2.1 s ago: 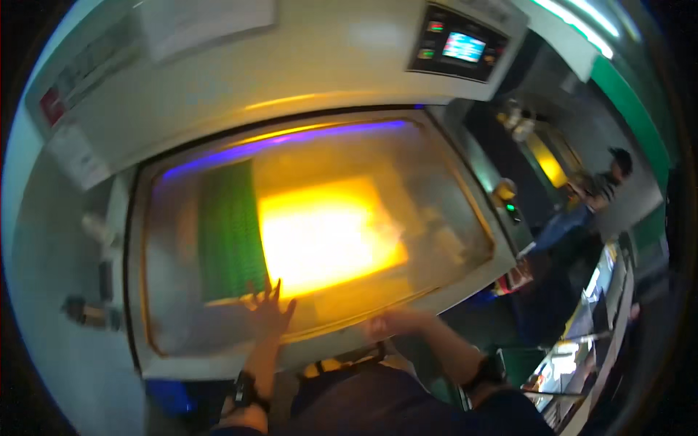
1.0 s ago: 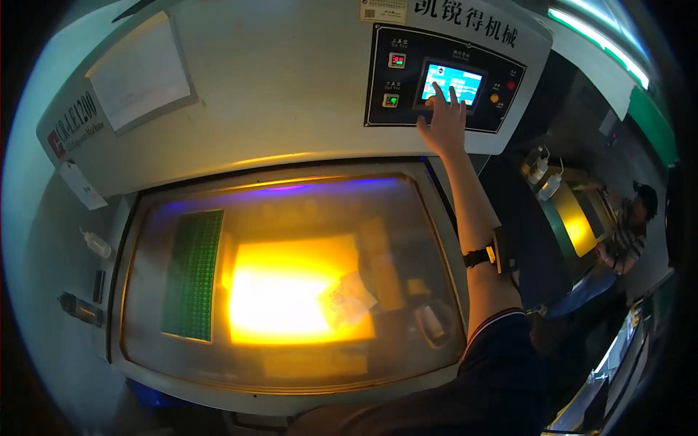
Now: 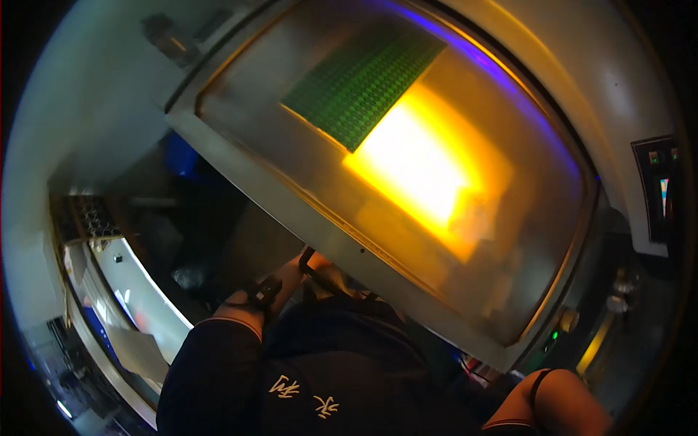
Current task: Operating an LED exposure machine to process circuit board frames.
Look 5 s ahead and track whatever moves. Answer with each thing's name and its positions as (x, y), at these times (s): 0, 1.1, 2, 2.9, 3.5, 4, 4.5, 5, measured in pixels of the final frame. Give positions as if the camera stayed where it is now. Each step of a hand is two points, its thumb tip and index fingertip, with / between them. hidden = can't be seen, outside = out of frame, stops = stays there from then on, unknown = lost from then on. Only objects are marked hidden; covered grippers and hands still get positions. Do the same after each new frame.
yellow squeegee with blue edge: hidden hidden (309, 344) (420, 36) (377, 93) (298, 195) (413, 47) (417, 54)
left hand: (345, 247)/(345, 244) (360, 248)/(360, 244) (252, 275)/(273, 268) (380, 15)/(398, 13) (328, 67)/(340, 67) (236, 172)/(270, 155) (365, 25)/(385, 22) (365, 27)/(382, 25)

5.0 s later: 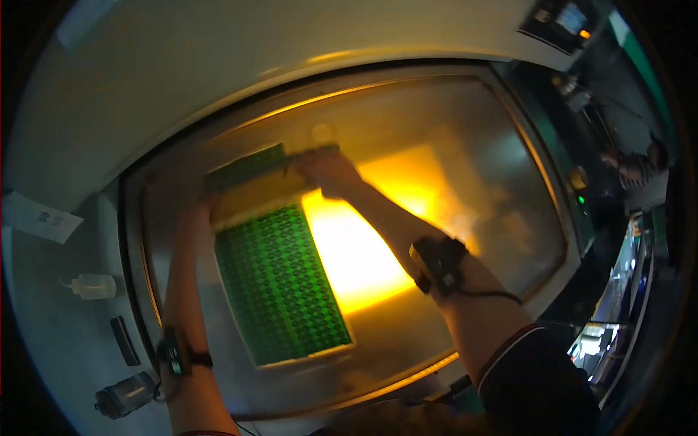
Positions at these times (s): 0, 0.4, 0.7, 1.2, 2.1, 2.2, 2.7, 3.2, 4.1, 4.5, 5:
yellow squeegee with blue edge: (267, 187) (362, 374) (392, 330) (398, 324) (267, 159) (305, 166) (377, 352) (403, 351) (406, 319) stops
framed clear tray lid with black handle: hidden hidden hidden hidden hidden hidden hidden hidden (325, 219) (314, 261) (312, 360)
left hand: (209, 223)/(214, 200) (314, 412)/(321, 389) (362, 405)/(358, 371) (375, 399)/(372, 366) (233, 226)/(225, 207) (256, 231)/(254, 211) (324, 386)/(330, 360) (394, 406)/(375, 393) (377, 435)/(375, 433) outside (275, 407)/(281, 408)
right hand: (321, 184)/(300, 171) (405, 373)/(389, 358) (547, 216)/(561, 202) (561, 220)/(570, 211) (471, 392)/(491, 376) (466, 388)/(487, 369) (424, 357)/(410, 342) (452, 337)/(435, 333) (392, 277)/(383, 263) (404, 343)/(410, 326) (432, 422)/(459, 409)

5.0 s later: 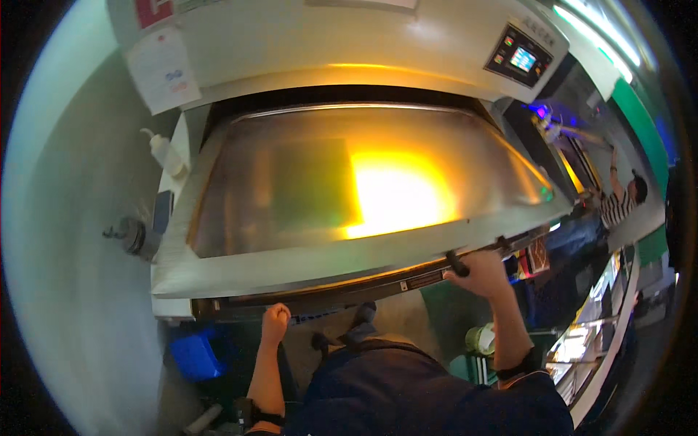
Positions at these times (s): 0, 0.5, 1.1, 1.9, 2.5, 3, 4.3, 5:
green grid-pattern circuit board: (314, 185) (321, 198) (327, 208) (414, 230) outside outside hidden hidden
gray fine-patterned circuit board: outside outside outside outside outside outside (354, 242) (308, 229)
framed clear tray lid with black handle: (365, 191) (434, 139) (464, 120) (372, 129) stops
left hand: (282, 313)/(286, 317) (305, 238)/(271, 237) (271, 254)/(265, 252) (297, 250)/(296, 237) (383, 344)/(386, 339) outside (342, 275)/(338, 266) (314, 268)/(311, 245)
right hand: (446, 277)/(465, 271) (512, 191)/(514, 185) (508, 137)/(511, 127) (452, 265)/(465, 260) outside outside (367, 401)/(370, 393) (374, 341)/(377, 338)

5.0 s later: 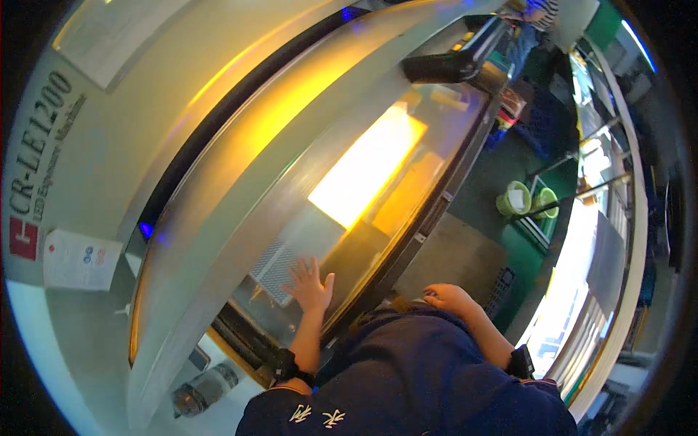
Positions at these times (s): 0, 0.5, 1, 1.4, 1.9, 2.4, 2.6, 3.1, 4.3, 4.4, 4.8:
gray fine-patterned circuit board: (297, 256) hidden hidden hidden hidden (255, 226) stops
pale circuit board with rectangle patterns: hidden hidden hidden outside outside (586, 338) (516, 202) (371, 176) (318, 164) stops
framed clear tray lid with black handle: (267, 153) (267, 153) (267, 153) (267, 153) (267, 153) (267, 153) (267, 153) (267, 153) (337, 161) (338, 160) (329, 161)
left hand: (330, 274)/(312, 258) (330, 261)/(327, 249) (436, 289)/(437, 288) (451, 326)/(447, 330) (417, 314)/(413, 318) (395, 276)/(396, 276) (345, 260)/(326, 248) (349, 245)/(300, 256) (437, 260)/(428, 264) (435, 261)/(427, 266) (418, 258)/(415, 262)
right hand: (427, 298)/(427, 291) (451, 318)/(447, 316) (504, 373)/(489, 372) (507, 403)/(494, 410) (541, 424)/(546, 408) (559, 316)/(554, 310) (482, 259)/(478, 248) (400, 187)/(393, 170) (502, 143)/(497, 141) (501, 132)/(495, 130) outside

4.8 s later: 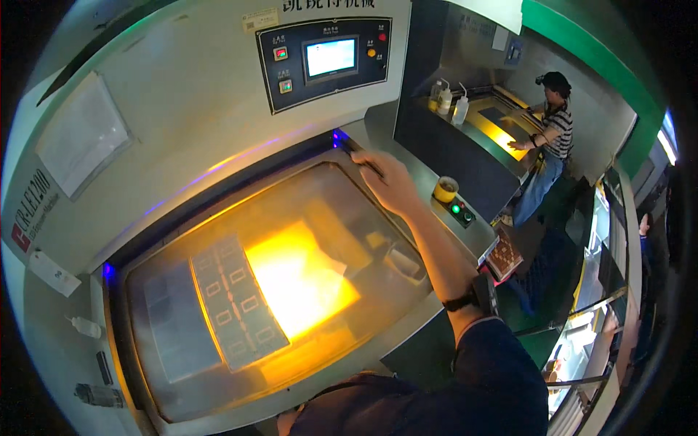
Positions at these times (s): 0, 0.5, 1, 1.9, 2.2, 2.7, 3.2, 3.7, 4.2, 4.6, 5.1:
yellow squeegee with blue edge: (309, 361) (309, 361) (309, 361) (302, 363) (371, 398) (356, 400) (217, 395) (172, 269) (230, 398) (276, 396) (230, 238)
left hand: (303, 409)/(301, 410) (297, 380)/(295, 383) (306, 416)/(304, 416) outside outside outside/(251, 420) (188, 412)/(192, 392) (147, 291)/(148, 271) (208, 426)/(211, 403) (247, 425)/(247, 402) (208, 265)/(204, 241)
right hand: (365, 170)/(359, 158) (328, 97)/(323, 81) (341, 208)/(332, 205) (345, 371)/(345, 360) (384, 411)/(386, 408) (408, 422)/(405, 410) (248, 391)/(231, 380) (193, 261)/(178, 252) (274, 400)/(253, 388) (318, 386)/(297, 376) (260, 227)/(244, 220)

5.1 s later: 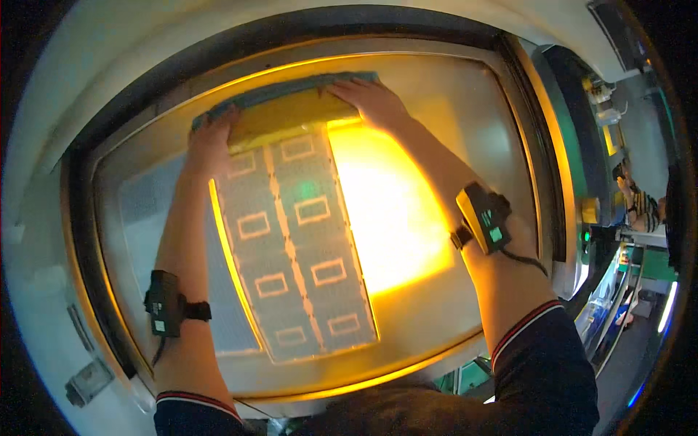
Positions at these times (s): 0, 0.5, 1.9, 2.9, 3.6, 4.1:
yellow squeegee with blue edge: (286, 109) (344, 330) (275, 280) (277, 356) (334, 349) (313, 321)
left hand: (234, 153)/(235, 107) (277, 354)/(283, 325) (217, 307)/(223, 275) (227, 352)/(226, 326) (284, 378)/(291, 357) (298, 348)/(280, 326)
right hand: (355, 108)/(328, 87) (405, 314)/(387, 305) (352, 272)/(330, 255) (336, 337)/(316, 317) (424, 391)/(433, 375) (403, 418)/(398, 416)

